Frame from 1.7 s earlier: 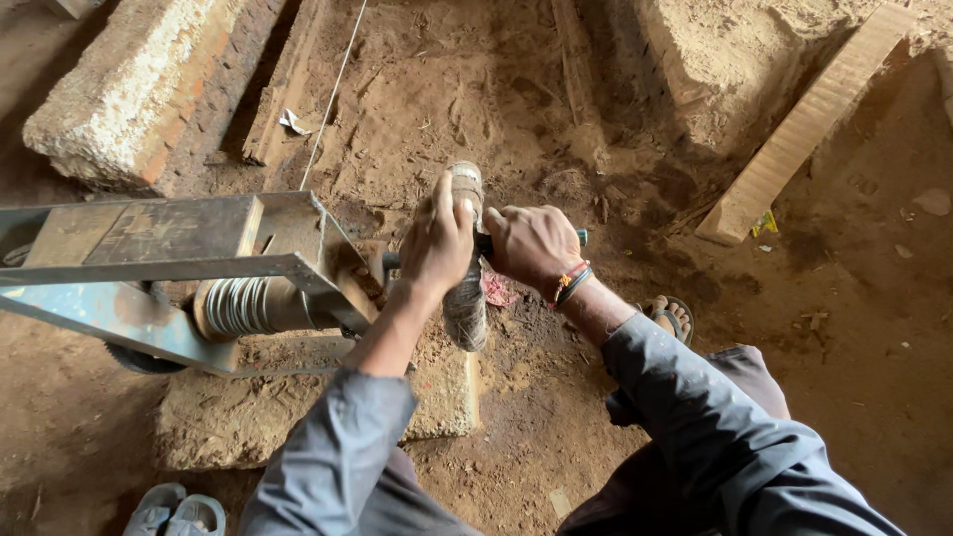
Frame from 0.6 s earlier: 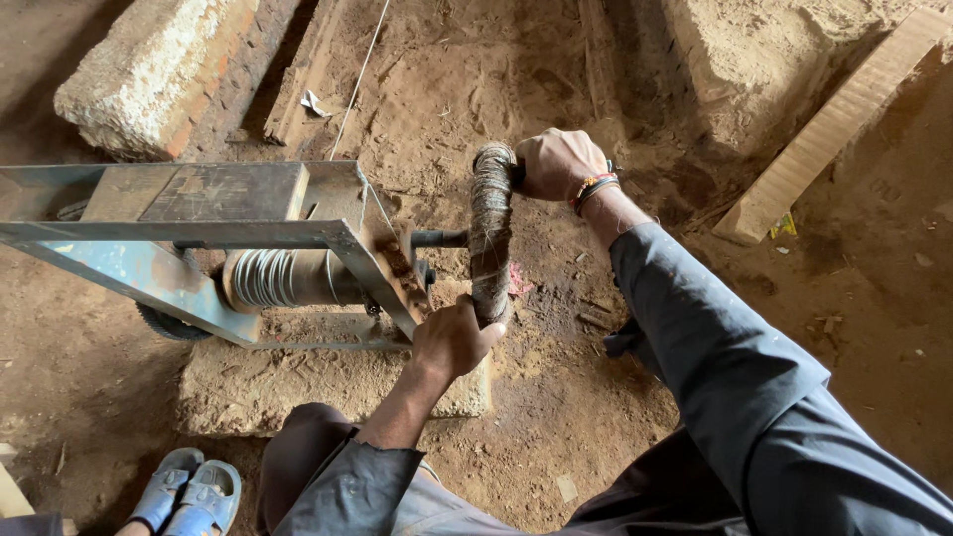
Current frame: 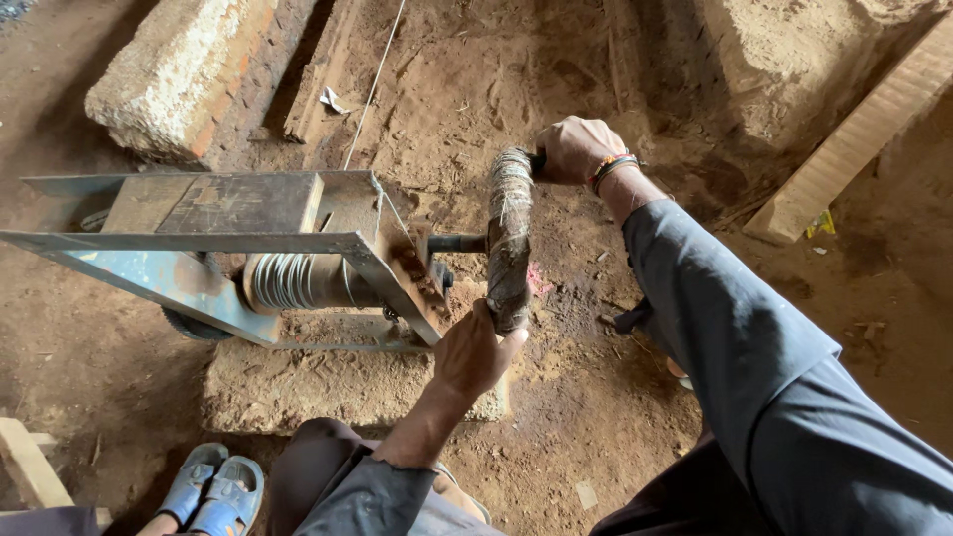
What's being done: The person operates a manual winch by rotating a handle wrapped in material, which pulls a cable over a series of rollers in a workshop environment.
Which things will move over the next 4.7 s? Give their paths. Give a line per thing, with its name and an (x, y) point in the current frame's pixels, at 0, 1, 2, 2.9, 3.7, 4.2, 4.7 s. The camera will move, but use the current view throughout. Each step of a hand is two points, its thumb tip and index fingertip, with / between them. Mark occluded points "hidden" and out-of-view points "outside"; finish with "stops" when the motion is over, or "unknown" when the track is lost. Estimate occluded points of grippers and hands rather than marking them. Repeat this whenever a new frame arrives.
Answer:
left hand: (521, 333)/(494, 314) (541, 259)/(494, 224) (548, 236)/(492, 184) (544, 249)/(500, 194) (538, 249)/(492, 201) (535, 251)/(496, 206) (532, 259)/(493, 216)
right hand: (529, 162)/(551, 163) (550, 173)/(567, 187) (542, 218)/(556, 227) (539, 255)/(553, 259) (534, 293)/(550, 294) (540, 306)/(554, 308) (546, 321)/(553, 321)

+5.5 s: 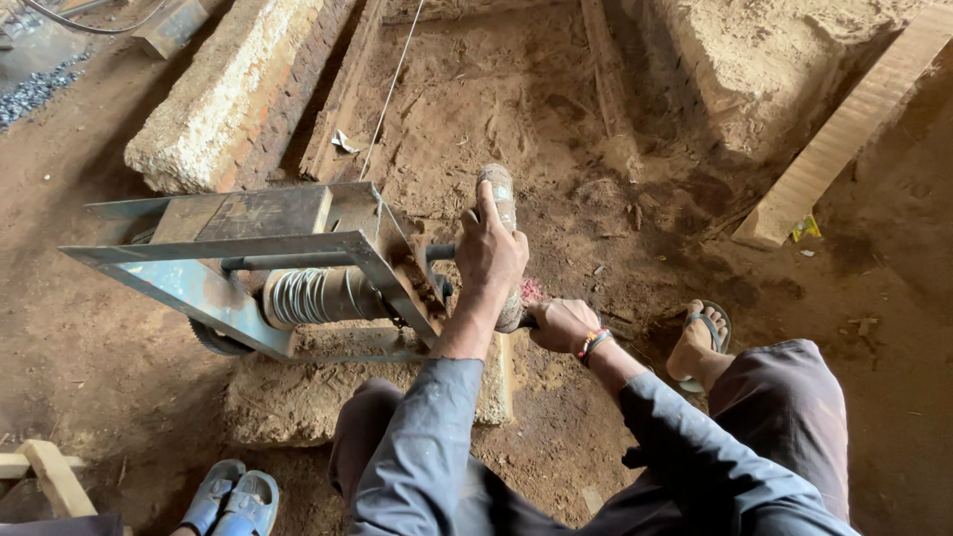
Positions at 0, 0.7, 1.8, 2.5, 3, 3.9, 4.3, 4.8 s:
left hand: (509, 230)/(477, 179) (507, 190)/(492, 174) (507, 157)/(504, 165) (500, 255)/(471, 212) (606, 385)/(629, 393) (548, 391)/(565, 404) (586, 307)/(587, 289) (526, 300)/(499, 251)
right hand: (532, 324)/(539, 327) (542, 311)/(537, 286) (525, 207)/(539, 201) (521, 156)/(534, 175) (520, 153)/(536, 169) (522, 150)/(541, 163) (518, 161)/(538, 171) (520, 168)/(540, 170)

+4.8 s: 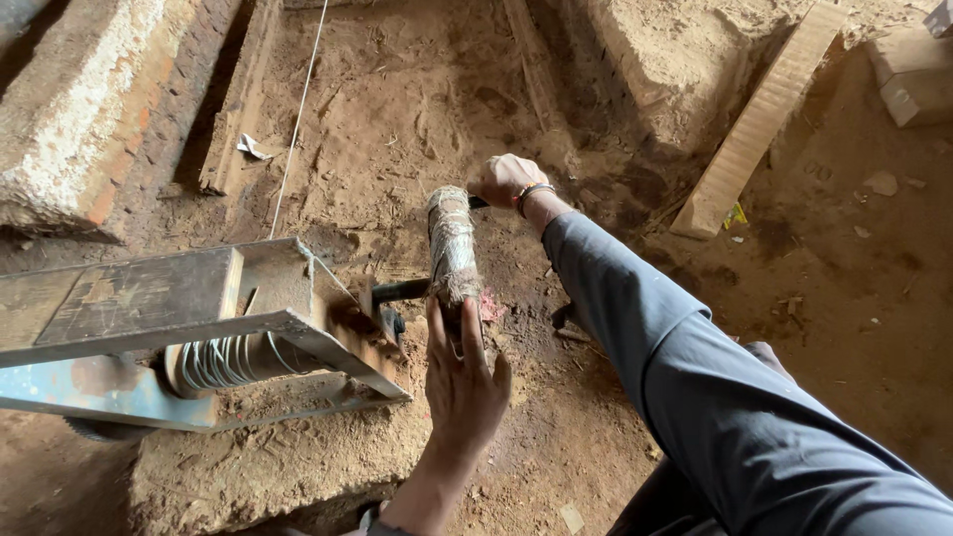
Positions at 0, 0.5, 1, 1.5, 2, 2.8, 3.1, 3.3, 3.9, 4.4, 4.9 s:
cloth-wrapped winch handwheel with crank handle: (453, 271) (450, 273) (455, 287) (458, 294) (457, 290) (454, 289) stops
left hand: (495, 351)/(460, 300) (481, 294)/(457, 251) (472, 276)/(446, 217) (467, 242)/(440, 194) (460, 257)/(429, 218) (482, 291)/(437, 247) (451, 271)/(423, 218) (457, 250)/(423, 204) (449, 211)/(441, 205) (443, 213)/(436, 199) (451, 202)/(438, 205)
right hand: (470, 188)/(491, 187) (473, 201)/(496, 217) (472, 227)/(488, 243) (484, 276)/(500, 298) (482, 315)/(496, 326) (482, 338)/(508, 359) (478, 347)/(508, 369) (481, 351)/(501, 365) (493, 375)/(503, 351) (479, 346)/(487, 311) (468, 303)/(489, 288)

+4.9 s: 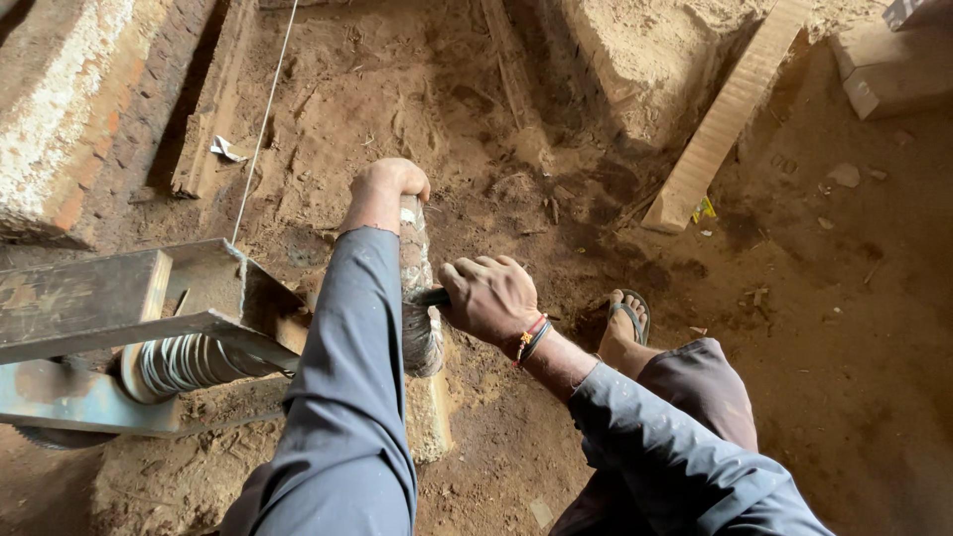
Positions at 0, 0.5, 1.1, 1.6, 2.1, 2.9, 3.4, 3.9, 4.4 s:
left hand: (421, 197)/(409, 200) (403, 188)/(404, 199) (422, 346)/(376, 303) (446, 375)/(423, 356) (457, 376)/(444, 367) (468, 348)/(406, 314) (450, 316)/(396, 285) (444, 279)/(384, 243) (435, 236)/(384, 208)
right hand: (433, 293)/(453, 279) (422, 259)/(464, 259) (426, 212)/(455, 212) (419, 197)/(467, 203) (426, 203)/(463, 195) (445, 225)/(462, 211) (452, 237)/(468, 224) (455, 260)/(462, 250) (455, 288)/(468, 285)

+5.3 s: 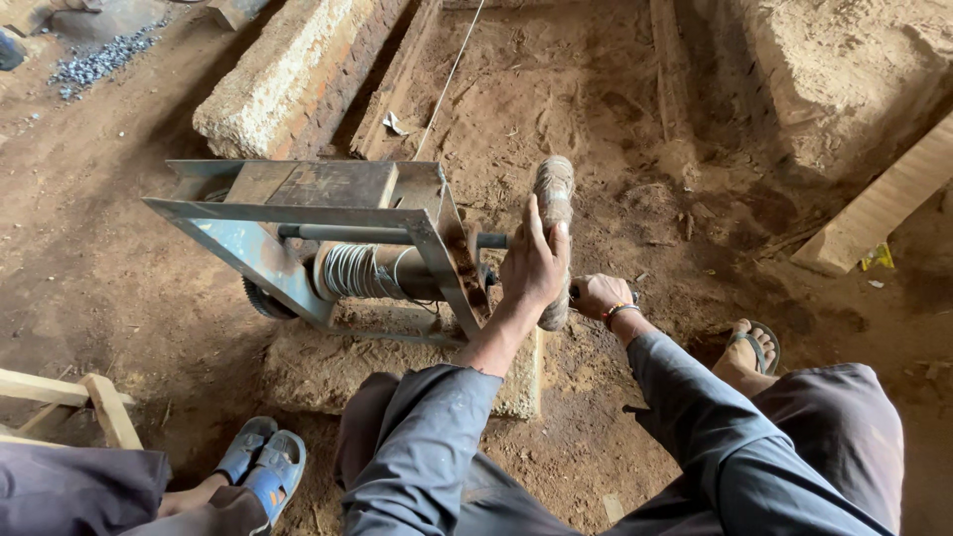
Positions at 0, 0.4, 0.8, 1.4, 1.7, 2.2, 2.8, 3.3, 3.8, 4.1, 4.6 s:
cloth-wrapped winch handwheel with crank handle: (552, 243) (554, 244) (551, 244) (548, 242) (548, 240) (552, 242) (551, 237) (552, 233) (550, 230) (541, 229) (533, 230)
left hand: (559, 228)/(527, 195) (561, 240)/(531, 205) (561, 242)/(532, 205) (566, 242)/(541, 188) (558, 222)/(539, 167) (558, 194)/(548, 160) (561, 182)/(547, 174) (564, 185)/(552, 183) (568, 163)/(555, 165) (544, 151)/(538, 165) (526, 307)/(510, 284)
right hand: (561, 296)/(580, 298) (576, 300)/(581, 304) (572, 308)/(583, 305) (562, 318)/(577, 319) (561, 316)/(577, 321) (567, 316)/(579, 320) (570, 294)/(578, 287) (568, 272)/(582, 254) (562, 245)/(581, 234) (565, 226)/(580, 218) (561, 205)/(581, 214)

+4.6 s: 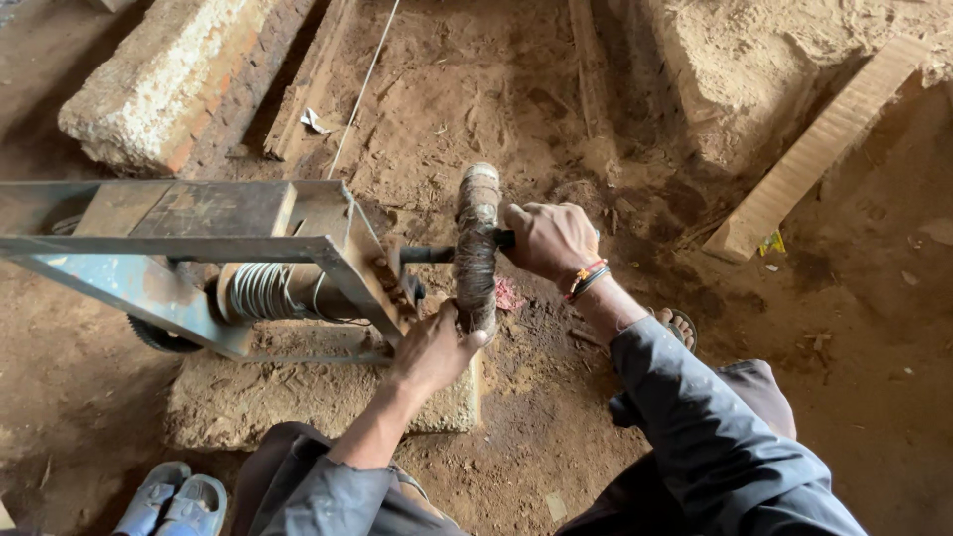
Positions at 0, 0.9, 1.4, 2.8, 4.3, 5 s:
cloth-wrapped winch handwheel with crank handle: (476, 250) (484, 253) (491, 257) (505, 247) (499, 265) (502, 258)
left hand: (474, 333)/(456, 307) (509, 338)/(486, 316) (516, 354)/(497, 319) (521, 300)/(489, 267) (502, 242)/(487, 226) (501, 271)/(470, 236)
right hand: (505, 223)/(525, 232) (502, 197)/(530, 198) (507, 192)/(527, 181) (522, 222)/(538, 211) (523, 284)/(532, 282) (525, 308)/(531, 306)

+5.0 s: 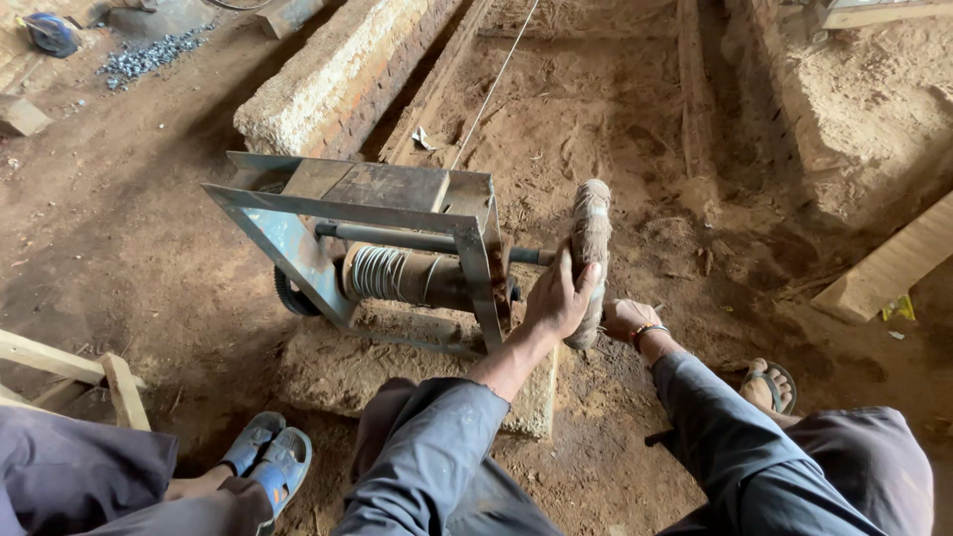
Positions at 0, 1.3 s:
left hand: (593, 264)/(566, 232) (594, 260)/(576, 208)
right hand: (600, 317)/(605, 317) (596, 349)/(597, 344)

